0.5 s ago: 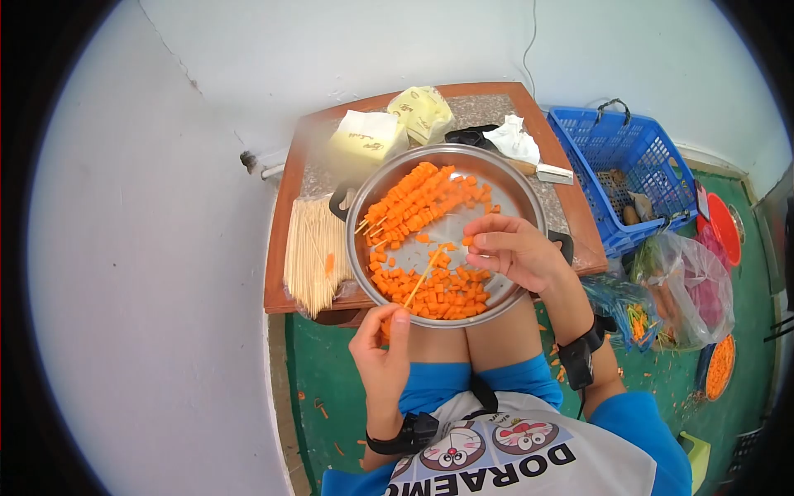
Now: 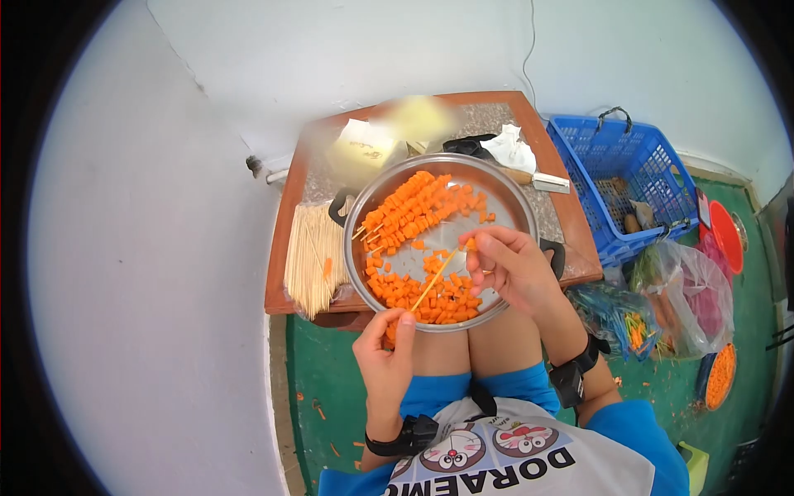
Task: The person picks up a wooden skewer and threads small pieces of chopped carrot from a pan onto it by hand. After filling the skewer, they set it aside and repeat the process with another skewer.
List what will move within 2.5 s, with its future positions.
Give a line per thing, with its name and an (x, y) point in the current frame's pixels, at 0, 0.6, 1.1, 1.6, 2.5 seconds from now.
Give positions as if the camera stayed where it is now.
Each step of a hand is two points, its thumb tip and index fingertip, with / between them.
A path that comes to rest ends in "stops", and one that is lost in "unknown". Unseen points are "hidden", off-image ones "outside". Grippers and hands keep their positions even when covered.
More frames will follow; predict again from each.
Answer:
small carrot cube: (470, 246) (479, 246) (469, 246) (466, 251) (482, 262)
right hand: (483, 242)/(463, 240) (490, 233)/(467, 247) (483, 234)/(458, 249) (476, 241)/(457, 246) (475, 279)/(469, 250)

